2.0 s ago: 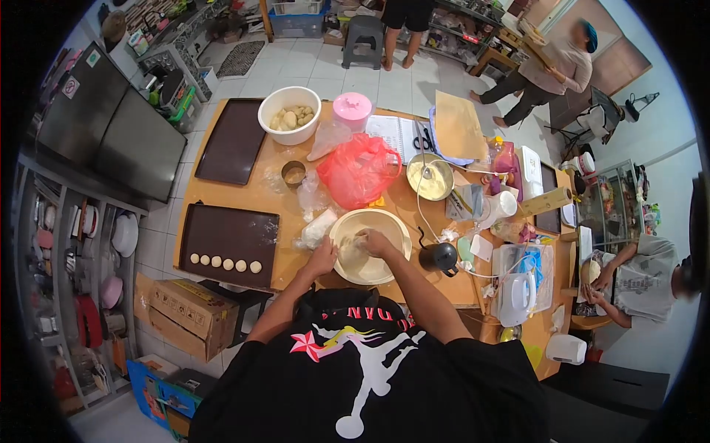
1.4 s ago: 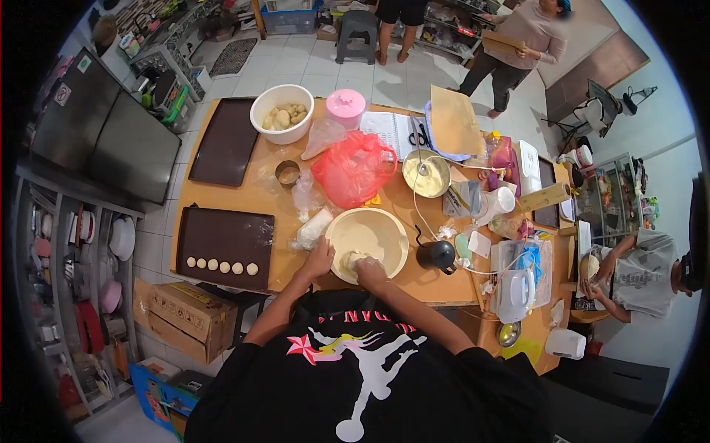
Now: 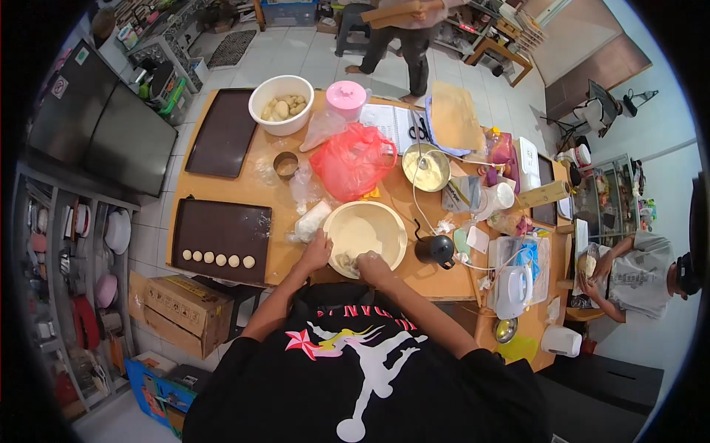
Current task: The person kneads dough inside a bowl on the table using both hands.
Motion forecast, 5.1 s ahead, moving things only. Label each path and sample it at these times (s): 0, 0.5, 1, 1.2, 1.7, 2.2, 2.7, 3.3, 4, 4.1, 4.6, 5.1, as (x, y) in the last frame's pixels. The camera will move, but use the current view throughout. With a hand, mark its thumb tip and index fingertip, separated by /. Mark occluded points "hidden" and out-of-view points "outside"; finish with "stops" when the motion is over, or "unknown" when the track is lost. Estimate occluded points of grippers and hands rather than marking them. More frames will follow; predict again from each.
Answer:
pale dough lump: (348, 262) (349, 242) (357, 251) (354, 251) (344, 254) (348, 249) (346, 250) (344, 242) (351, 242) (350, 244) (346, 260) (343, 252)
right hand: (363, 269)/(361, 266) (344, 246)/(348, 243) (374, 230)/(373, 232) (359, 238)/(361, 237) (350, 257)/(351, 254) (353, 253)/(347, 252) (352, 248)/(350, 243) (343, 247)/(344, 245) (353, 236)/(354, 229) (348, 242)/(348, 235) (355, 263)/(351, 257) (345, 264)/(338, 260)

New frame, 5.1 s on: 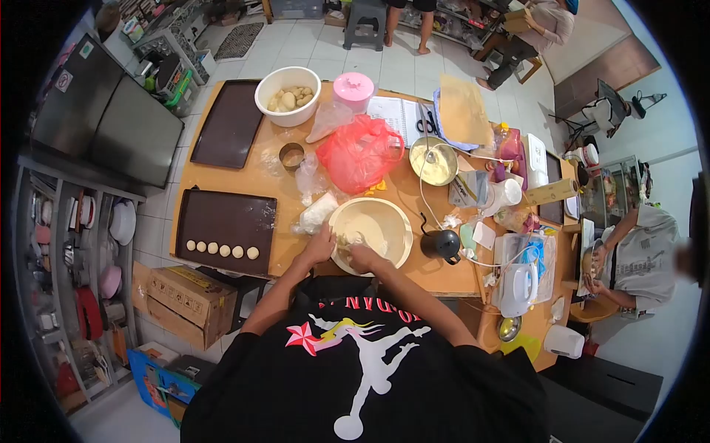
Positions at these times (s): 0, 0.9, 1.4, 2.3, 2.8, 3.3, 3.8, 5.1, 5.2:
pale dough lump: (348, 245) (349, 244) (351, 247) (368, 236) (364, 232) (368, 236) (363, 230) (371, 231) (369, 233)
right hand: (349, 257)/(342, 253) (352, 251)/(357, 242) (352, 250)/(359, 245) (372, 239)/(380, 230) (356, 243)/(367, 225) (366, 244)/(370, 236) (365, 249)/(367, 227) (364, 240)/(376, 223) (363, 243)/(374, 228)

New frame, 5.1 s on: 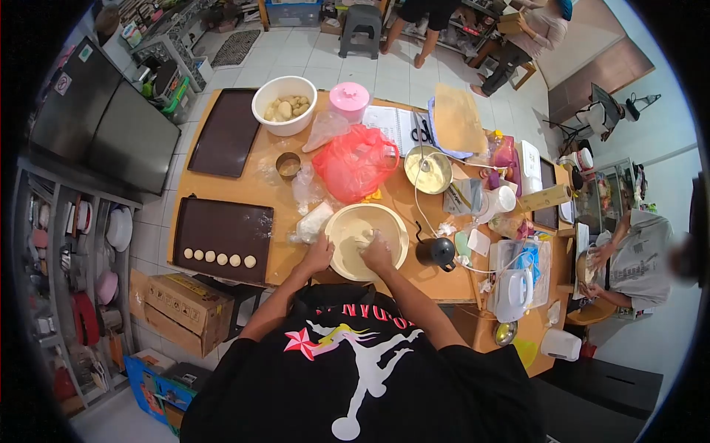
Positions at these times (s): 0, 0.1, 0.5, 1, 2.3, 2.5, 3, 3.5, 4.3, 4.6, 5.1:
pale dough lump: (367, 239) (365, 242) (368, 239) (362, 237) (363, 241) (365, 240) (360, 231) (355, 238) (363, 243) (358, 252) (367, 251)
right hand: (360, 248)/(372, 232) (359, 252)/(370, 237) (365, 247)/(368, 242) (360, 253)/(364, 234) (360, 248)/(369, 235) (363, 250)/(370, 241) (364, 258)/(358, 226) (351, 254)/(353, 226) (363, 249)/(366, 240) (363, 258)/(362, 239) (363, 253)/(374, 232)

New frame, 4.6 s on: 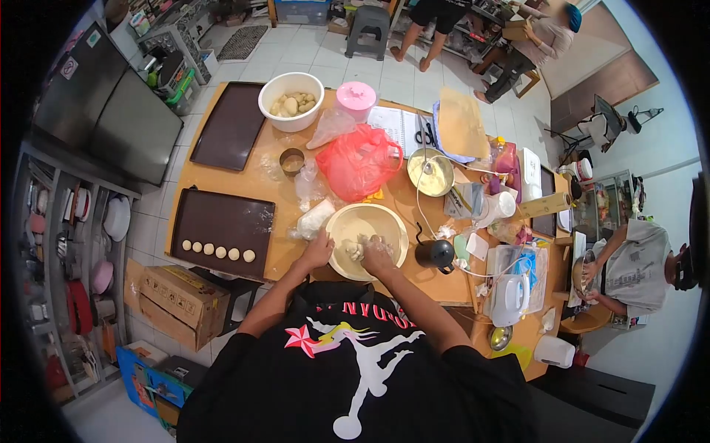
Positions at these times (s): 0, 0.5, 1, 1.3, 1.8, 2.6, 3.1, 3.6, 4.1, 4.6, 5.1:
pale dough lump: (358, 250) (367, 250) (360, 238) (353, 245) (364, 237) (359, 241) (354, 246) (363, 242) (355, 244) (359, 242) (367, 244)
right hand: (363, 257)/(363, 237) (363, 252)/(375, 231) (349, 254)/(363, 233) (352, 254)/(364, 238) (359, 246)/(364, 242) (359, 244)/(369, 226) (354, 253)/(363, 235) (362, 253)/(370, 245) (354, 256)/(360, 236) (367, 256)/(369, 245) (367, 249)/(376, 231)

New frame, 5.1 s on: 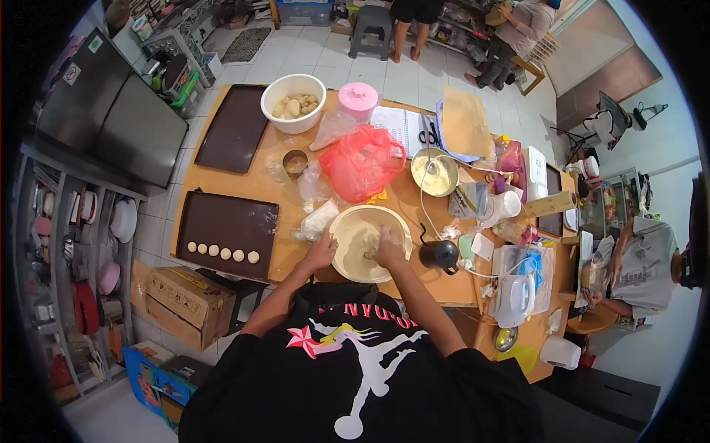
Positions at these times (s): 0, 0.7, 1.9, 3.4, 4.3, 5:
right hand: (370, 250)/(379, 232) (364, 262)/(366, 249) (357, 240)/(363, 239) (359, 250)/(361, 247) (372, 256)/(379, 258) (356, 239)/(362, 242)

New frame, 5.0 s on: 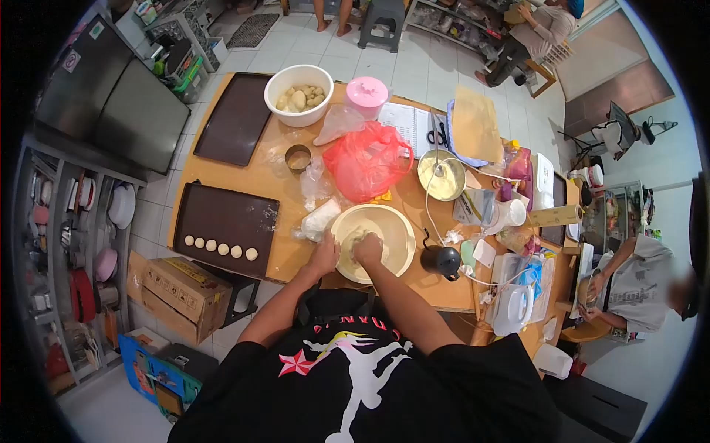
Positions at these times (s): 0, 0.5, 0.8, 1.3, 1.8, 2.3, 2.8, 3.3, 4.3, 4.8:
pale dough lump: (359, 240) (359, 246) (361, 247) (353, 253) (350, 258) (351, 245) (353, 257) (349, 260) (357, 245) (351, 242)
right hand: (358, 240)/(363, 244) (357, 246)/(353, 246) (364, 235)/(369, 226) (355, 256)/(359, 248) (354, 261)/(355, 260) (353, 245)/(354, 240) (362, 255)/(363, 248) (359, 270)/(359, 266) (354, 250)/(357, 242) (354, 248)/(357, 234)

